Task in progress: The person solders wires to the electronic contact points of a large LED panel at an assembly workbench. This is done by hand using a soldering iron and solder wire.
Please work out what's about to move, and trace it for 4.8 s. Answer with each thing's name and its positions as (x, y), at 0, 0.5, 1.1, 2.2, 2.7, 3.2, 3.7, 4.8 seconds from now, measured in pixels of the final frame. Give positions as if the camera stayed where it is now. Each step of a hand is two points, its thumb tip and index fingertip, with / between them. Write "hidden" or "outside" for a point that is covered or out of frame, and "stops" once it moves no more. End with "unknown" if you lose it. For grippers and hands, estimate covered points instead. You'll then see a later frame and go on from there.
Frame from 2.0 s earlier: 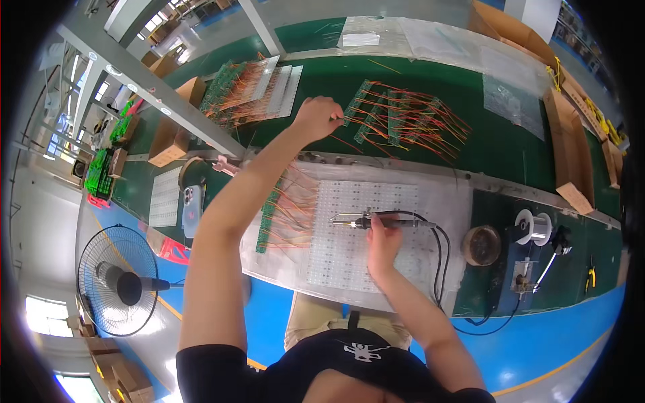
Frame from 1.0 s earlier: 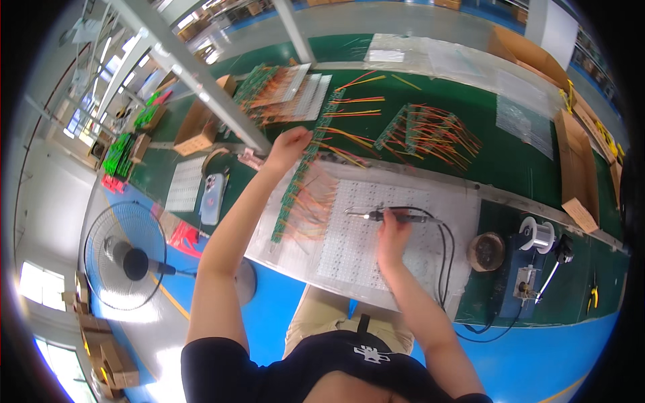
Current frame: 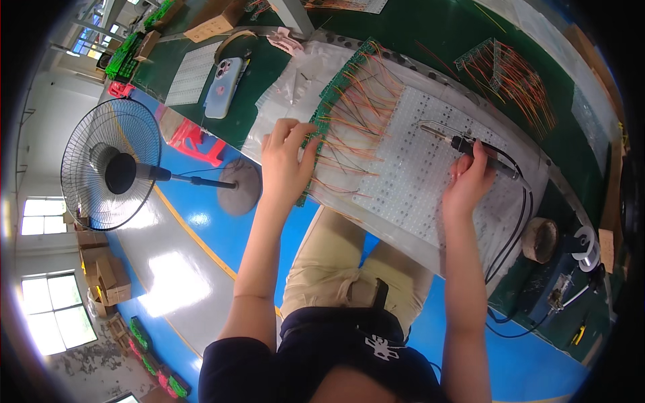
green circuit board strip with colored wires: (311, 163) (317, 166) (316, 163) (325, 159) (332, 168) (321, 162) (327, 162) (322, 160)
left hand: (313, 142)/(310, 132) (326, 134)/(321, 123) (326, 129)/(324, 120) (335, 152)/(344, 144) (352, 166)/(357, 157) (335, 156)/(341, 143) (350, 166)/(357, 157) (343, 162)/(342, 154)

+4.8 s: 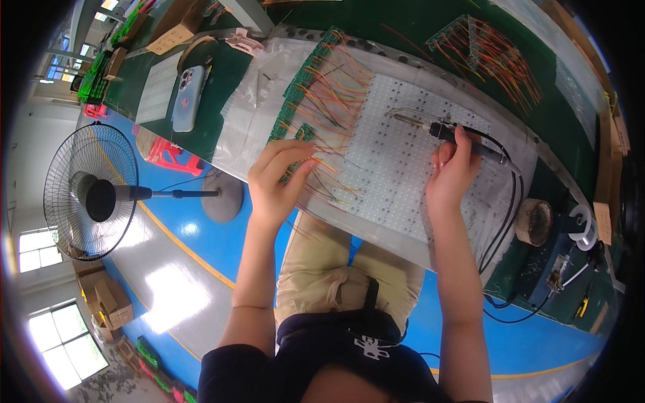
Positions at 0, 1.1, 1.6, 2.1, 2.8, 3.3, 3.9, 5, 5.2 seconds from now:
soldering iron with solder feed tube: (450, 134) (451, 136) (452, 137) (449, 152) (421, 168) (418, 168) (418, 170) (418, 171) (428, 171)
green circuit board strip with colored wires: (289, 166) (275, 176) (274, 163) stops
left hand: (314, 163)/(312, 155) (326, 164)/(327, 156) (318, 167)/(315, 162) (320, 172)/(317, 168) (326, 162)/(327, 161) (330, 162)/(329, 160) stops
right hand: (458, 127)/(460, 139) (460, 129)/(461, 140) (462, 134)/(463, 146) (465, 149)/(455, 147) (434, 158)/(435, 165) (430, 158)/(432, 168) (431, 160)/(432, 169) (432, 162)/(432, 171) (449, 165)/(438, 159)

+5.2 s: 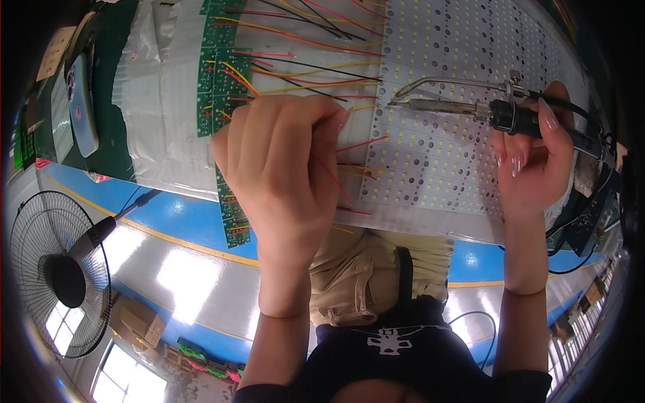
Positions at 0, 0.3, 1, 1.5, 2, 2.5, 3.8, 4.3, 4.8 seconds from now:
soldering iron with solder feed tube: (515, 118) (512, 112) (508, 111) (506, 123) (509, 118) (508, 116) hidden (498, 124) (509, 123)
right hand: (550, 115)/(531, 100) (550, 105)/(535, 107) (540, 99)/(532, 114) (539, 109)/(526, 115) (545, 107)/(531, 118) (543, 104)/(532, 119) unknown

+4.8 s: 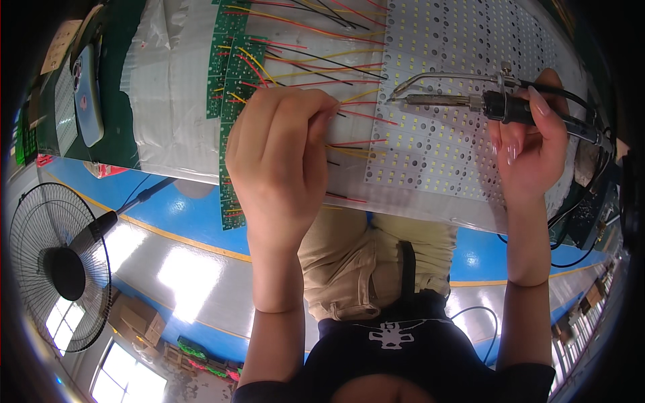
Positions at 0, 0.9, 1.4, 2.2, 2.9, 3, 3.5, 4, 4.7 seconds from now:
soldering iron with solder feed tube: (508, 108) (574, 82) (531, 89) (530, 91) (522, 90) (524, 90) (521, 89) (522, 91) (527, 102)
right hand: (543, 96)/(527, 105) (591, 101)/(581, 83) (551, 86)/(535, 88) (550, 88)/(533, 80) (546, 84)/(530, 88) (545, 86)/(530, 87) (545, 84)/(526, 80) (547, 88)/(532, 85) (550, 93)/(534, 93)

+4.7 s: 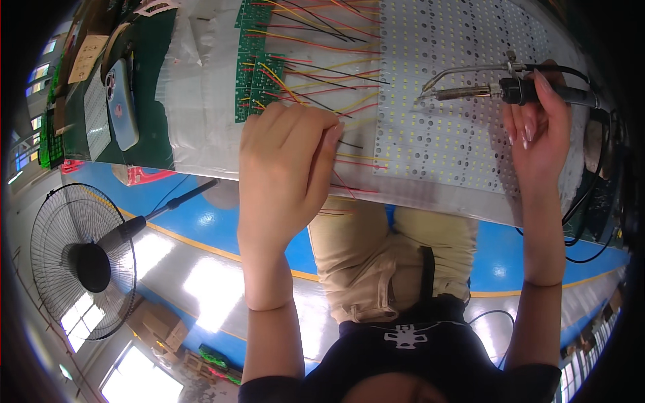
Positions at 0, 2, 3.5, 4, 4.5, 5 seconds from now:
soldering iron with solder feed tube: (521, 91) (489, 111) (501, 101) stops
right hand: (541, 78)/(527, 81) (499, 101)/(500, 95) (515, 87)/(511, 88) stops

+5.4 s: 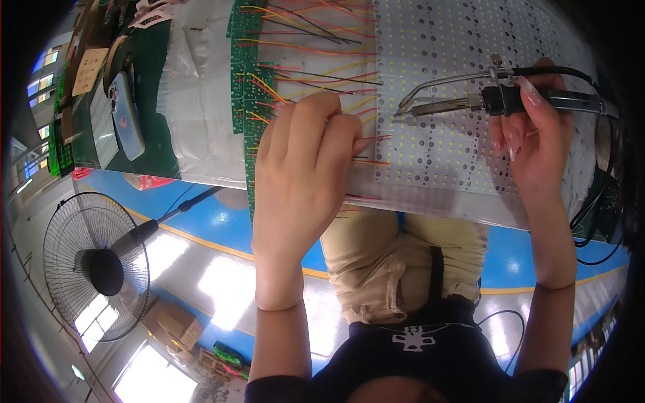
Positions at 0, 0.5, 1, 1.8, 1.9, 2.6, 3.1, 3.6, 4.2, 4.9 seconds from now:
soldering iron with solder feed tube: (506, 100) (497, 111) (493, 112) (486, 115) (487, 114) (488, 113) (501, 98) (505, 98) (504, 99) (495, 103)
left hand: (350, 145)/(349, 129) (332, 140)/(344, 125) (335, 139)/(349, 128) (328, 141)/(342, 124) (329, 141)/(342, 123) (328, 143)/(344, 124) (322, 139)/(330, 121) (262, 165)/(252, 155) (271, 162)/(266, 152) (341, 160)/(349, 155)
right hand: (524, 83)/(520, 87) (520, 94)/(507, 92) (513, 98)/(502, 92) (508, 100)/(502, 98) (504, 97)/(499, 96) (505, 100)/(500, 94) (518, 86)/(515, 87) (521, 88)/(516, 83) (521, 86)/(513, 82) (510, 86)/(509, 86)

